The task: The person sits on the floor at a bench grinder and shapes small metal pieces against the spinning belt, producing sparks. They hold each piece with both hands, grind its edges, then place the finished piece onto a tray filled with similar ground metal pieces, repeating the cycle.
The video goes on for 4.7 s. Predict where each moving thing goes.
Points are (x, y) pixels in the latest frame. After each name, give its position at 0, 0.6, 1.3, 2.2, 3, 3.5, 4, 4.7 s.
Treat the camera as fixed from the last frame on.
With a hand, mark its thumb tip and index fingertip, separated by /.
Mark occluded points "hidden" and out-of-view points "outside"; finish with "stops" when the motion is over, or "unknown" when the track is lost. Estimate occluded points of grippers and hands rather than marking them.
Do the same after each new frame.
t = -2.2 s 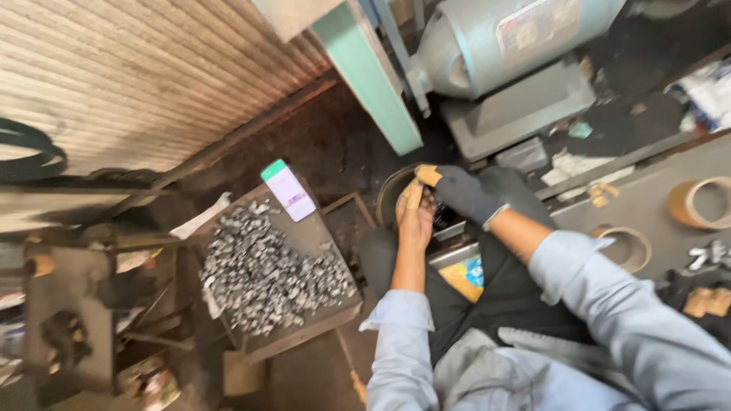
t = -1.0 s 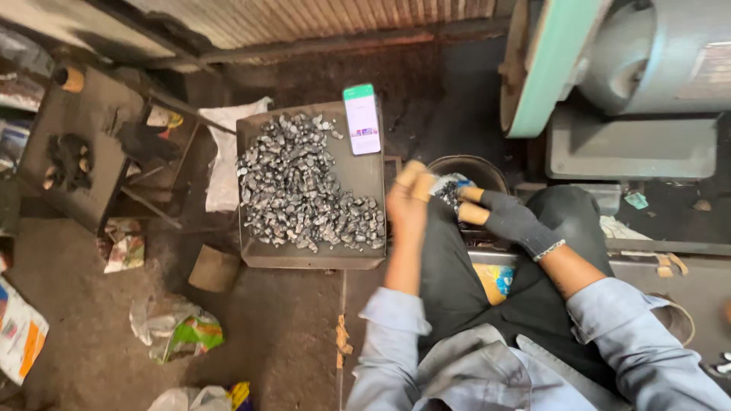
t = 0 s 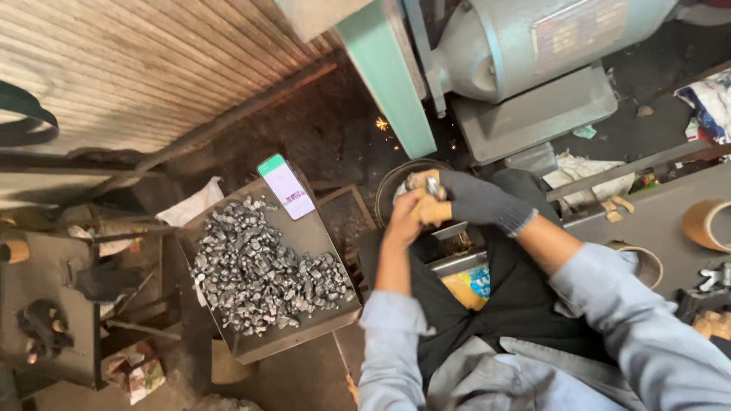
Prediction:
small shiny metal piece: (432, 185) (427, 172) (434, 163) (423, 168) hidden hidden hidden hidden
small shiny metal piece: hidden hidden hidden hidden hidden (395, 207) (428, 161) hidden
left hand: (431, 189)/(436, 189) (429, 181)/(421, 167) (448, 187)/(452, 181) (422, 174)/(421, 165) (275, 207)/(266, 192) (391, 213)/(383, 199) (430, 176)/(440, 173) (434, 208)/(428, 201)
right hand: (423, 210)/(418, 186) (434, 175)/(420, 176) (434, 181)/(433, 189) (428, 173)/(421, 180) (419, 242)/(418, 219) (412, 217)/(402, 208) (426, 188)/(420, 181) (438, 206)/(437, 181)

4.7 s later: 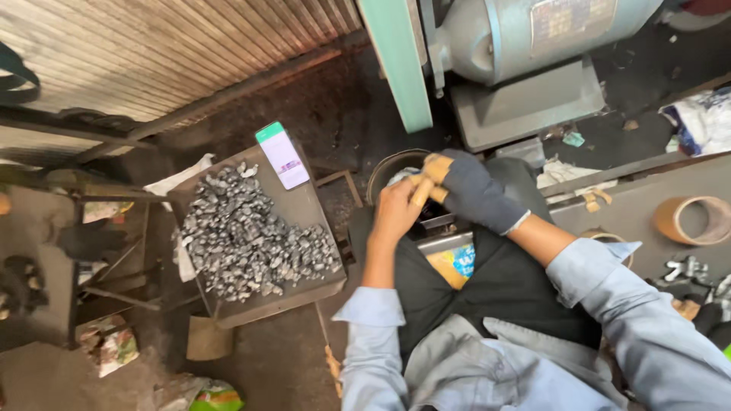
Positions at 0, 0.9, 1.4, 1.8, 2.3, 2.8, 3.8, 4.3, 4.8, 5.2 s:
small shiny metal piece: hidden (430, 170) (428, 142) (421, 159) (401, 145) hidden hidden hidden hidden hidden
small shiny metal piece: hidden hidden hidden hidden hidden hidden (440, 174) (423, 148) (434, 166) (403, 149)
left hand: (426, 190)/(420, 183) (435, 180)/(432, 173) (433, 162)/(433, 158) (426, 164)/(423, 154) (392, 138)/(391, 131) (270, 174)/(261, 169) (445, 185)/(455, 186) (420, 159)/(427, 158) (433, 182)/(422, 164) (397, 153)/(395, 142)
right hand: (431, 182)/(431, 159) (425, 177)/(423, 180) (420, 150)/(421, 157) (425, 153)/(419, 158) (401, 171)/(390, 155) (416, 221)/(413, 195) (436, 185)/(424, 183) (410, 159)/(408, 153) (436, 159)/(434, 169) (406, 155)/(399, 158)

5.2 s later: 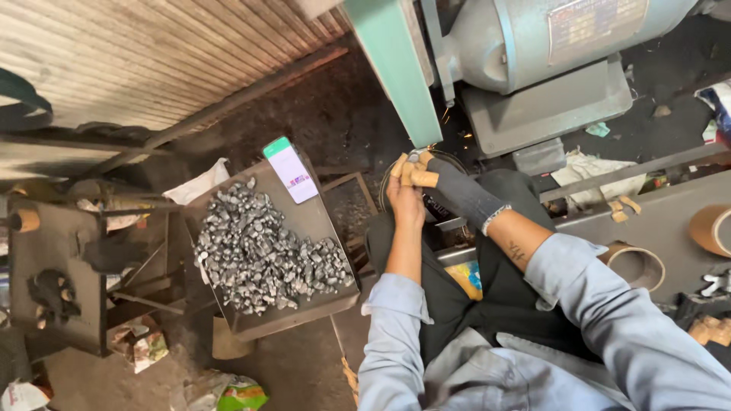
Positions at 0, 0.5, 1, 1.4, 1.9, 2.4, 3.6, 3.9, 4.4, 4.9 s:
small shiny metal piece: (413, 158) (429, 168) (407, 152) (448, 163) (437, 149) (431, 156) hidden hidden hidden hidden
left hand: (408, 160)/(405, 148) (428, 184)/(412, 168) (403, 152)/(403, 141) (458, 178)/(454, 168) (450, 165)/(448, 161) (427, 161)/(428, 150) (283, 194)/(265, 182) (282, 202)/(278, 194) (448, 202)/(433, 183) (455, 218)/(463, 213)
right hand: (417, 166)/(410, 168) (430, 176)/(417, 175) (404, 185)/(402, 168) (443, 175)/(442, 173) (431, 156)/(436, 154) (434, 161)/(426, 163) (423, 225)/(422, 205) (431, 231)/(427, 206) (449, 215)/(443, 189) (461, 215)/(441, 193)

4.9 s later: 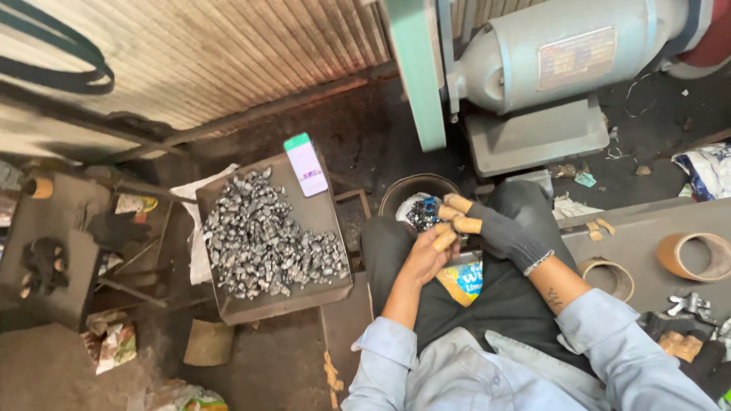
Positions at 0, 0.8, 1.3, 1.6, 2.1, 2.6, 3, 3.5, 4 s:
small shiny metal piece: hidden (448, 186) (447, 188) (418, 167) (443, 160) (444, 166) (437, 172) (413, 172) hidden
left hand: (452, 230)/(459, 228) (441, 193)/(447, 197) (450, 193)/(438, 177) (409, 171)/(409, 164) (451, 188)/(451, 180) (452, 185)/(447, 174) (435, 174)/(435, 167) (397, 177)/(386, 163) (293, 193)/(290, 184)
right hand: (458, 221)/(442, 203) (432, 199)/(429, 180) (448, 179)/(436, 187) (410, 185)/(409, 178) (441, 174)/(439, 181) (433, 172)/(443, 167) (442, 174)/(435, 177) (420, 196)/(417, 183) (434, 243)/(422, 221)

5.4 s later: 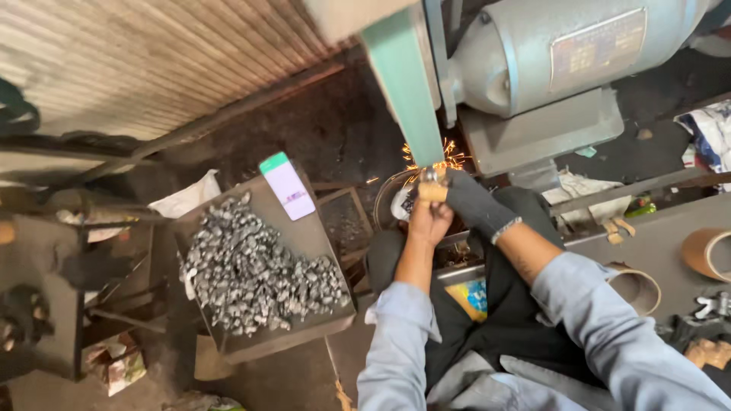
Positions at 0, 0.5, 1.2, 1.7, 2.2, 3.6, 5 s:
small shiny metal piece: (429, 175) (418, 177) (403, 180) (430, 169) (438, 171) hidden hidden
left hand: (430, 176)/(439, 173) (440, 221)/(438, 218) (413, 184)/(412, 176) (447, 183)/(447, 184) (433, 190)/(433, 179) (361, 221)/(354, 213) (432, 173)/(437, 173)
right hand: (422, 187)/(423, 189) (448, 229)/(444, 203) (414, 220)/(407, 185) (430, 176)/(429, 189) (432, 180)/(432, 174) (419, 220)/(422, 225) (422, 180)/(418, 176)

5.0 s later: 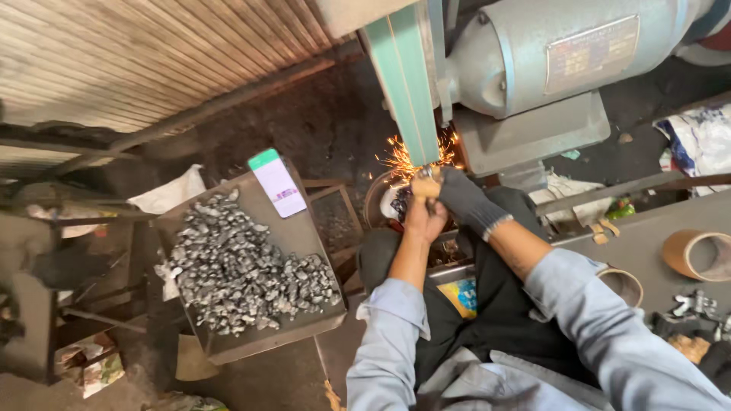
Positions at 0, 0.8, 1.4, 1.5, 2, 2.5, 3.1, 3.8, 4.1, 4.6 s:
small shiny metal piece: (427, 171) (429, 191) (429, 195) (430, 170) (427, 171) (413, 172) hidden hidden hidden hidden
left hand: (422, 173)/(427, 173) (427, 195)/(417, 178) (440, 204)/(437, 199) (441, 197)/(443, 192) (434, 184)/(426, 181) (410, 172)/(405, 162) (325, 183)/(287, 174) (295, 227)/(270, 218) (315, 196)/(282, 187) (312, 153)/(272, 144)
right hand: (413, 180)/(409, 176) (436, 188)/(422, 189) (430, 205)/(427, 199) (432, 189)/(427, 192) (421, 179)/(428, 172) (412, 194)/(404, 181) (427, 240)/(425, 221) (433, 255)/(430, 243) (428, 262)/(426, 251) (426, 266)/(423, 248)

